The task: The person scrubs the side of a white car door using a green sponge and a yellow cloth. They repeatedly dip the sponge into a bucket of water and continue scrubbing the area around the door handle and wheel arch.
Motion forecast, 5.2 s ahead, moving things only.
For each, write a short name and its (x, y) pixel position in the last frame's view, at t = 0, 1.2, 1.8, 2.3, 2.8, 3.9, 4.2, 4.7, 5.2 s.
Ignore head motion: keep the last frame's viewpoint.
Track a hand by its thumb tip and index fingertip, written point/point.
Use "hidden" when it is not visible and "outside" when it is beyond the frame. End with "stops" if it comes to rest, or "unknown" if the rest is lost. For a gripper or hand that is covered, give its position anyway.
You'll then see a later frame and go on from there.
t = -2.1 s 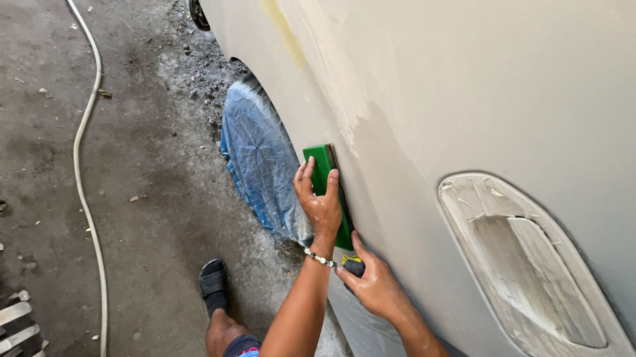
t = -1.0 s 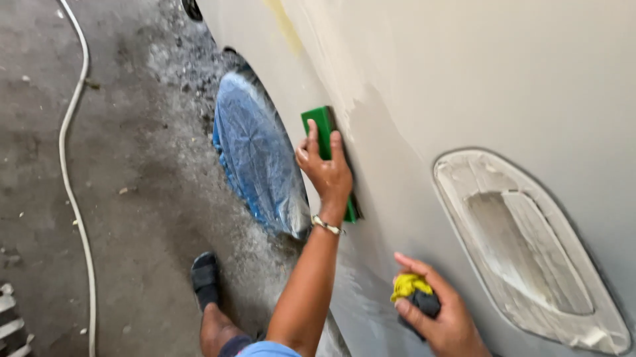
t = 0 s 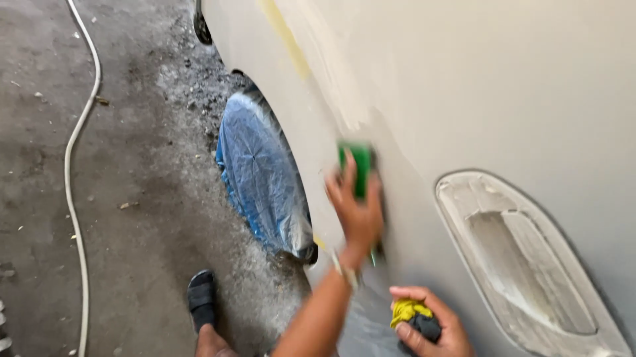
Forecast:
green sanding block: (364, 201) (357, 235) (331, 198) (372, 257) (361, 229) (367, 272) (344, 228) (364, 275) (332, 249)
yellow and gray cloth bundle: (414, 321) (413, 320) (422, 303) (416, 316) (410, 314) (416, 333) (418, 330) (401, 346) (401, 319)
left hand: (374, 178)/(349, 154) (363, 212)/(338, 192) (331, 175)/(307, 158) (373, 227)/(348, 204) (368, 205)/(344, 183) (369, 239)/(345, 217) (349, 204)/(325, 185) (372, 253)/(348, 232) (327, 227)/(307, 218)
right hand: (400, 327)/(396, 295) (398, 320)/(397, 296) (407, 308)/(407, 287) (403, 316)/(401, 294) (396, 315)/(397, 294) (403, 328)/(403, 309) (405, 334)/(406, 314) (388, 342)/(389, 321) (385, 325)/(387, 305)

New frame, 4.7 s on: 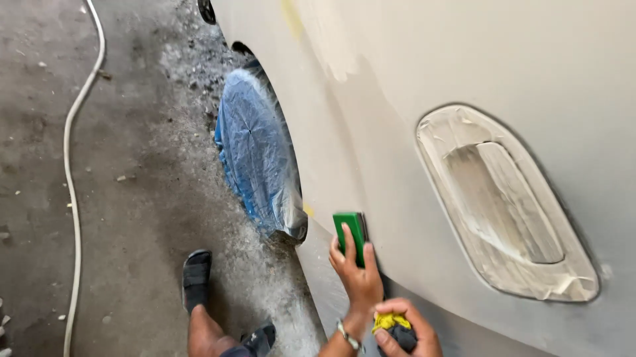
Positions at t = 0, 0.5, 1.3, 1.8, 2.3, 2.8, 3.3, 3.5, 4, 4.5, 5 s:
green sanding block: (359, 263) (329, 240) (316, 235) (348, 273) (319, 215) (303, 185) (300, 175) (332, 251) (337, 242) (314, 147) (322, 156)
yellow and gray cloth bundle: (395, 332) (395, 306) (396, 285) (390, 289) (383, 286) (380, 273) (378, 290) (371, 290) (380, 237) (394, 144) (370, 125)
left hand: (367, 242)/(344, 222) (324, 219)/(304, 210) (310, 210)/(292, 205) (335, 236)/(313, 224) (315, 187)/(292, 175) (303, 168)/(285, 160) (298, 151)/(277, 140) (345, 235)/(321, 217) (349, 220)/(327, 199) (316, 125)/(289, 109) (323, 132)/(298, 117)
right hand: (381, 328)/(383, 309) (379, 311)/(381, 292) (381, 284)/(383, 269) (376, 284)/(378, 268) (371, 285)/(374, 268) (362, 272)/(367, 258) (391, 272)/(370, 280) (390, 267)/(356, 269) (384, 267)/(357, 251) (385, 117)/(383, 130) (354, 103)/(363, 113)

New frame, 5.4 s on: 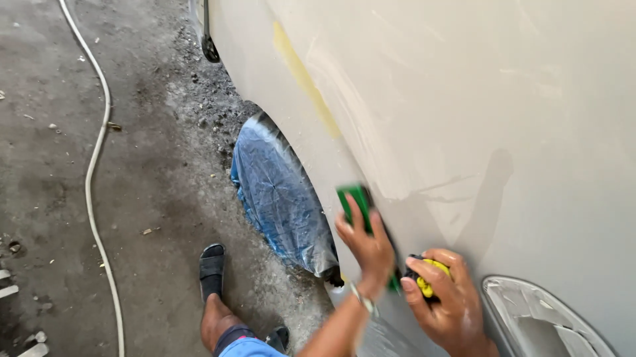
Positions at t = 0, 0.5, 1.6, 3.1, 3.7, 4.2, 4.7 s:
green sanding block: (369, 236) (344, 175) (372, 240) (341, 219) (334, 212) (312, 172) (321, 196)
yellow and gray cloth bundle: (427, 277) (424, 289) (412, 284) (443, 281) (432, 274) (404, 261) (398, 258)
left hand: (374, 209)/(346, 191) (346, 148)/(321, 130) (378, 212)/(352, 194) (338, 195)/(314, 180) (330, 189)/(309, 176) (315, 158)/(293, 149) (318, 174)/(297, 162)
right hand: (407, 278)/(415, 258) (401, 286)/(409, 270) (400, 294)/(410, 253) (446, 287)/(433, 264) (438, 268)/(425, 237) (426, 243)/(382, 257) (417, 263)/(389, 264)

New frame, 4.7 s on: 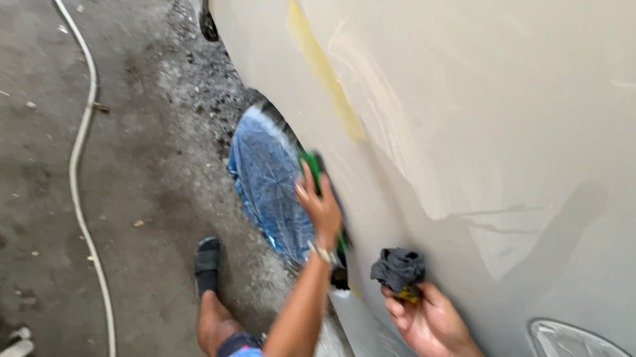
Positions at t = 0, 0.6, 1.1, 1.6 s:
green sanding block: (326, 200) (355, 268) (347, 264) (335, 237)
yellow and gray cloth bundle: (399, 273) (405, 272) (413, 286) (450, 318)
left hand: (325, 178)/(304, 163) (356, 239)/(335, 220) (350, 238)/(329, 219) (341, 223)/(320, 208)
right hand: (420, 279)/(390, 277) (428, 278)/(398, 288) (443, 277)/(401, 274) (496, 297)/(423, 289)

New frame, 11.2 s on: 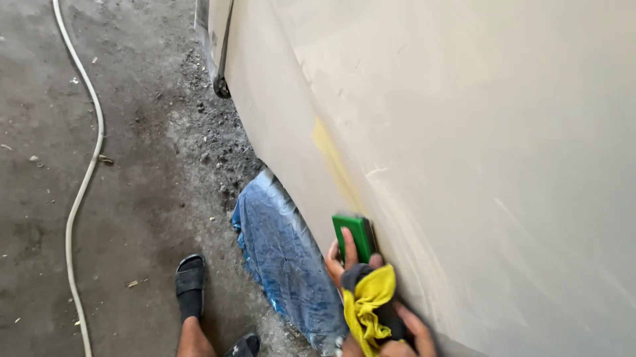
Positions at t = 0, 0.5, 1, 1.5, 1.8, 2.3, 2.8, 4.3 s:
green sanding block: (360, 260) (372, 253) (365, 210) (354, 193) (385, 266) (366, 226) (340, 163) (366, 225)
yellow and gray cloth bundle: hidden (391, 335) (427, 318) (416, 270) (398, 324) (409, 320) (429, 337) (435, 198)
left hand: (348, 191)/(317, 166) (387, 238)/(357, 207) (388, 207)/(356, 177) (375, 185)/(341, 161) (390, 249)/(369, 233) (379, 203)/(349, 177) (358, 149)/(327, 123) (363, 172)/(329, 147)

